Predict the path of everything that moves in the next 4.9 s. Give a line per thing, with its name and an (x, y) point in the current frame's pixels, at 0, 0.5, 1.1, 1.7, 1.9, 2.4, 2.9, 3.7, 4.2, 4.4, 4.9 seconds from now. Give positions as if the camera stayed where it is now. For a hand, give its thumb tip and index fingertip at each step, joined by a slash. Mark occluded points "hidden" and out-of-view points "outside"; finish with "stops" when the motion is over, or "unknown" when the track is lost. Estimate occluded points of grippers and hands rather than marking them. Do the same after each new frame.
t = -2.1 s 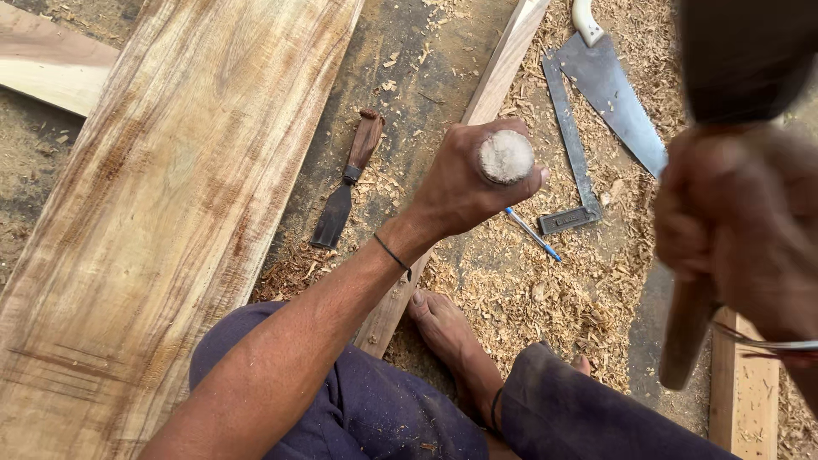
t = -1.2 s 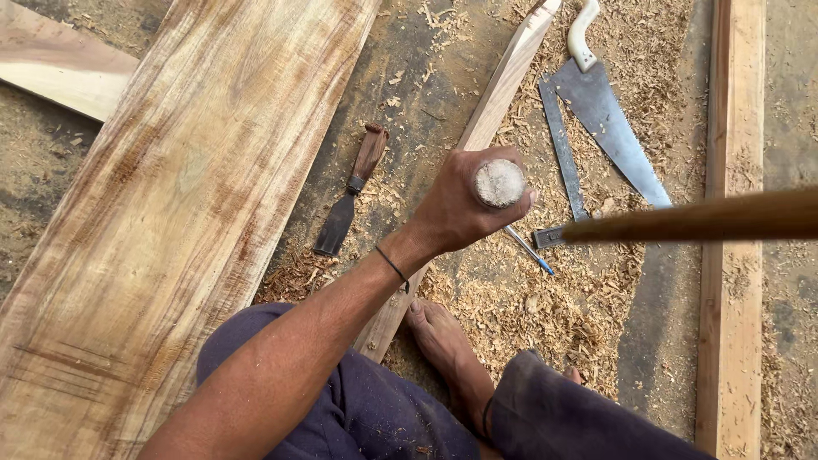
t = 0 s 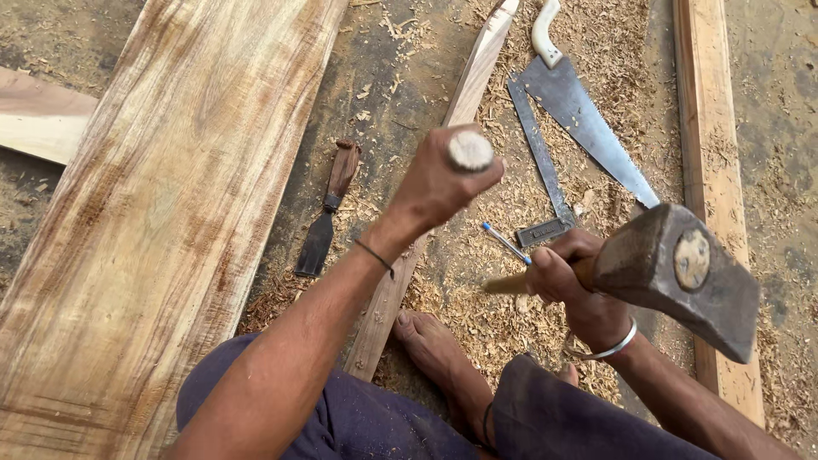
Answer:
chisel with round worn wooden handle: (469, 151) (488, 100) (445, 158) (445, 154) (457, 162) (468, 178) (475, 183) (469, 183) (463, 188) stops
adze hammer with wooden handle: (613, 268) (630, 277) (639, 286) (639, 290) (639, 291) (691, 260) (720, 197) (720, 183) (741, 258) (659, 244) (649, 241)
left hand: (513, 158)/(492, 169) (503, 110)/(494, 123) (497, 157)/(473, 172) (495, 154)/(469, 169) (505, 161)/(484, 173) (512, 184)/(488, 190) (524, 212)/(489, 207) (518, 204)/(495, 196) (510, 210)/(478, 211) stops
right hand: (542, 260)/(545, 278) (567, 255)/(573, 283) (586, 256)/(583, 285) (587, 267)/(584, 295) (587, 265)/(583, 294) (730, 224)/(735, 259) (418, 287)/(412, 298) (392, 299)/(384, 312) (393, 300)/(388, 312) (410, 294)/(411, 301) (686, 186)/(640, 236)

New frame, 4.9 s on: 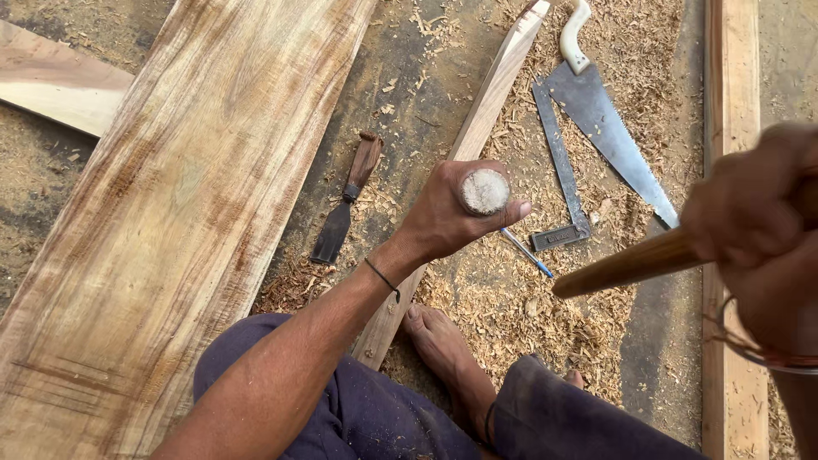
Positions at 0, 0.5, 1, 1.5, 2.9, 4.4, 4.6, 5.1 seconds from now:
chisel with round worn wooden handle: (484, 192) (500, 112) (508, 130) (481, 132) (495, 151) (500, 173) (498, 177) (493, 178)
adze hammer with wooden handle: (677, 250) (637, 256) (659, 274) (663, 279) (659, 279) (758, 265) (718, 165) (752, 183)
left hand: (527, 210)/(497, 212) (543, 124)/(523, 146) (540, 130)/(523, 138) (528, 136)/(508, 144) (547, 165)/(524, 169) (539, 186)/(516, 183) (546, 188)/(525, 158) (533, 190)/(514, 186)
right hand: (722, 197)/(668, 245) (567, 251)/(571, 267) (602, 241)/(603, 274) (602, 245)/(605, 281) (601, 246)/(602, 281) (404, 298)/(398, 307) (500, 264)/(493, 275) (410, 299)/(407, 303)

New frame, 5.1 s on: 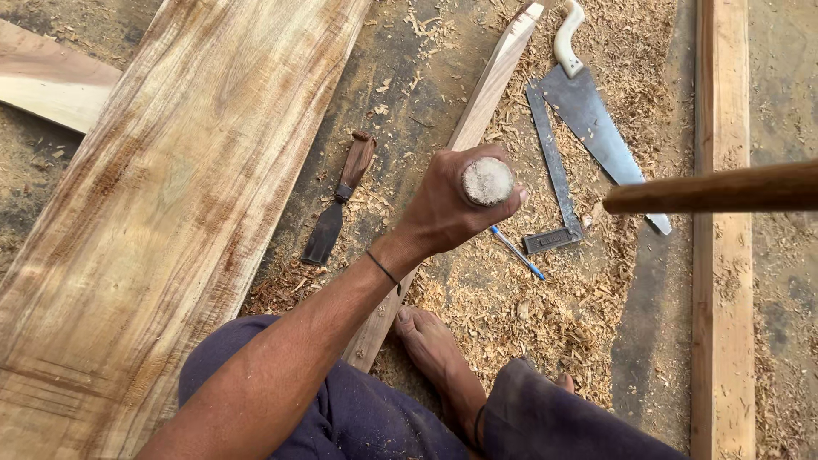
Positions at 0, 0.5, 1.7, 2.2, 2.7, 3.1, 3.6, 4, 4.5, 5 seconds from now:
chisel with round worn wooden handle: (486, 181) (476, 185) (468, 207) (506, 102) (451, 138) (465, 144) (498, 164) (505, 162) (494, 158) (503, 165)
adze hammer with wooden handle: (741, 189) (744, 278) (618, 241) (636, 273) (652, 276) stops
left hand: (525, 194)/(507, 189) (516, 201)/(497, 195) (517, 188)/(498, 191) (526, 115)/(510, 122) (505, 134)/(481, 152) (513, 149)/(489, 155) (544, 177)/(521, 174) (553, 195)/(524, 182) (543, 180)/(515, 179) (547, 181)/(524, 168)
right hand: (402, 302)/(399, 305) (391, 293)/(378, 307) (553, 269)/(555, 277) (575, 257)/(578, 289) (591, 246)/(594, 282) (594, 242)/(597, 279) (591, 244)/(594, 279) (594, 245)/(596, 281) stops

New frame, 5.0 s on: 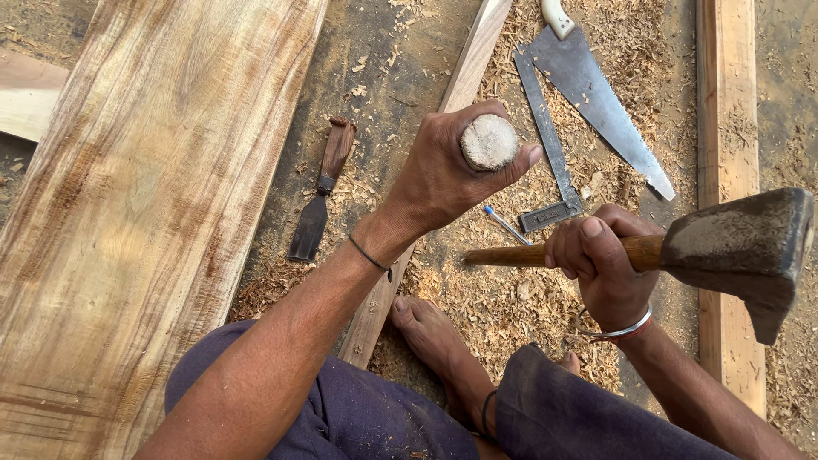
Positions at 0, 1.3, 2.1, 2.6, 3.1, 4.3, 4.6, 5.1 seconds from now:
chisel with round worn wooden handle: (488, 142) (471, 156) (469, 160) (468, 165) (460, 167) (432, 233) (479, 65) (468, 130)
adze hammer with wooden handle: (660, 252) (738, 256) (708, 213) (753, 198) (715, 107) (576, 200) (619, 256) (639, 277)
left hand: (537, 156)/(511, 144) (523, 179)/(487, 179) (522, 186)/(494, 164) (515, 187)/(492, 182) (508, 186)/(484, 186) (501, 209)/(472, 214) (493, 97)/(484, 102) (493, 148)/(480, 155)
right hand: (593, 223)/(598, 262) (408, 276)/(405, 294) (429, 266)/(427, 281) (385, 287)/(379, 300) (504, 232)/(485, 256) (530, 238)/(537, 256) (553, 240)/(558, 267) (576, 252)/(577, 280)

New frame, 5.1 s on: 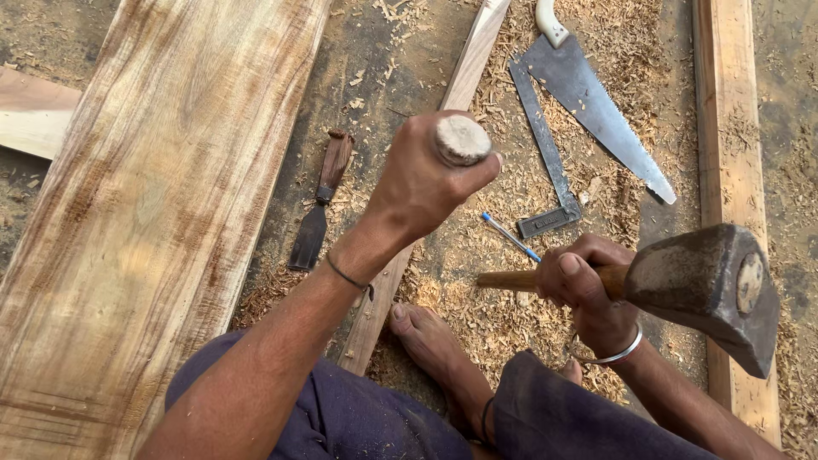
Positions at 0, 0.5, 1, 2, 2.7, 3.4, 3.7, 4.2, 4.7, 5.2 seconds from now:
chisel with round worn wooden handle: (461, 139) (430, 136) (451, 149) (421, 194) (441, 181) (460, 173) (440, 191) (444, 190) (453, 176) (465, 110)
adze hammer with wooden handle: (633, 281) (633, 280) (633, 280) (538, 191) (694, 126) (712, 199) (529, 190) (528, 191) (536, 184) (619, 267)
left hand: (486, 156)/(474, 163) (479, 141)/(460, 150) (499, 154)/(480, 160) (489, 198)/(477, 170) (486, 193)/(470, 185) (492, 185)/(485, 173) (491, 199)/(481, 163) (494, 198)/(483, 163) (492, 188)/(485, 166) (502, 129)/(486, 140)
right hand: (569, 257)/(572, 285) (571, 255)/(574, 284) (575, 257)/(573, 284) (514, 229)/(519, 207) (661, 160)/(639, 222) (749, 134)/(711, 157) (521, 223)/(533, 247) (510, 220)/(527, 239) (518, 215)/(539, 242) (549, 242)/(553, 268)

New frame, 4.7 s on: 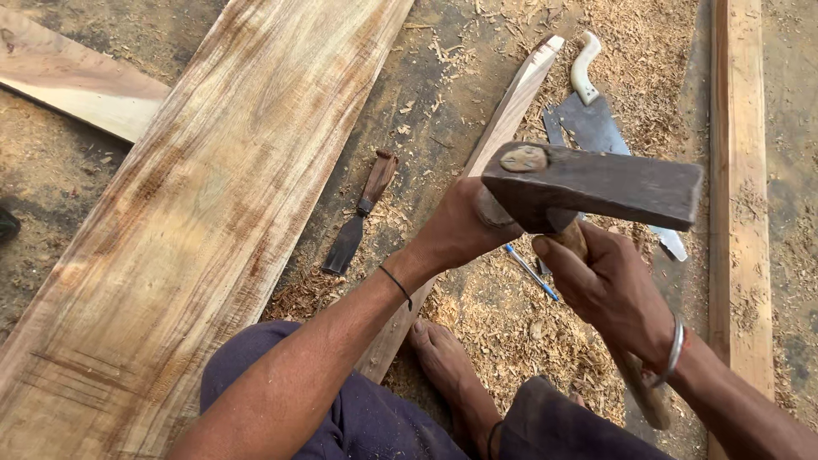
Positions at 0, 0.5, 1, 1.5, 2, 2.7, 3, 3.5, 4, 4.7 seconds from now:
chisel with round worn wooden handle: (491, 207) (509, 150) (517, 130) (465, 164) (482, 170) (500, 188) (500, 177) (499, 194) (487, 206) (481, 182)
adze hammer with wooden handle: (569, 224) (641, 309) (665, 307) (664, 308) (667, 307) (667, 313) (664, 313) (708, 268) (731, 228) (633, 252)
left hand: (527, 223)/(521, 202) (540, 170)/(524, 179) (537, 138)/(525, 144) (520, 170)/(495, 186) (530, 174)/(502, 185) (547, 196)/(522, 201) (553, 190)/(527, 193) (545, 202)/(522, 205) (534, 214)/(509, 215) (535, 194)/(506, 200)
right hand: (550, 250)/(566, 278) (576, 278)/(577, 304) (602, 270)/(604, 303) (605, 270)/(604, 302) (605, 269)/(604, 299) (605, 273)/(604, 304) (605, 273)/(603, 303) (650, 269)/(643, 280) (651, 222)/(635, 253) (603, 263)/(604, 301)

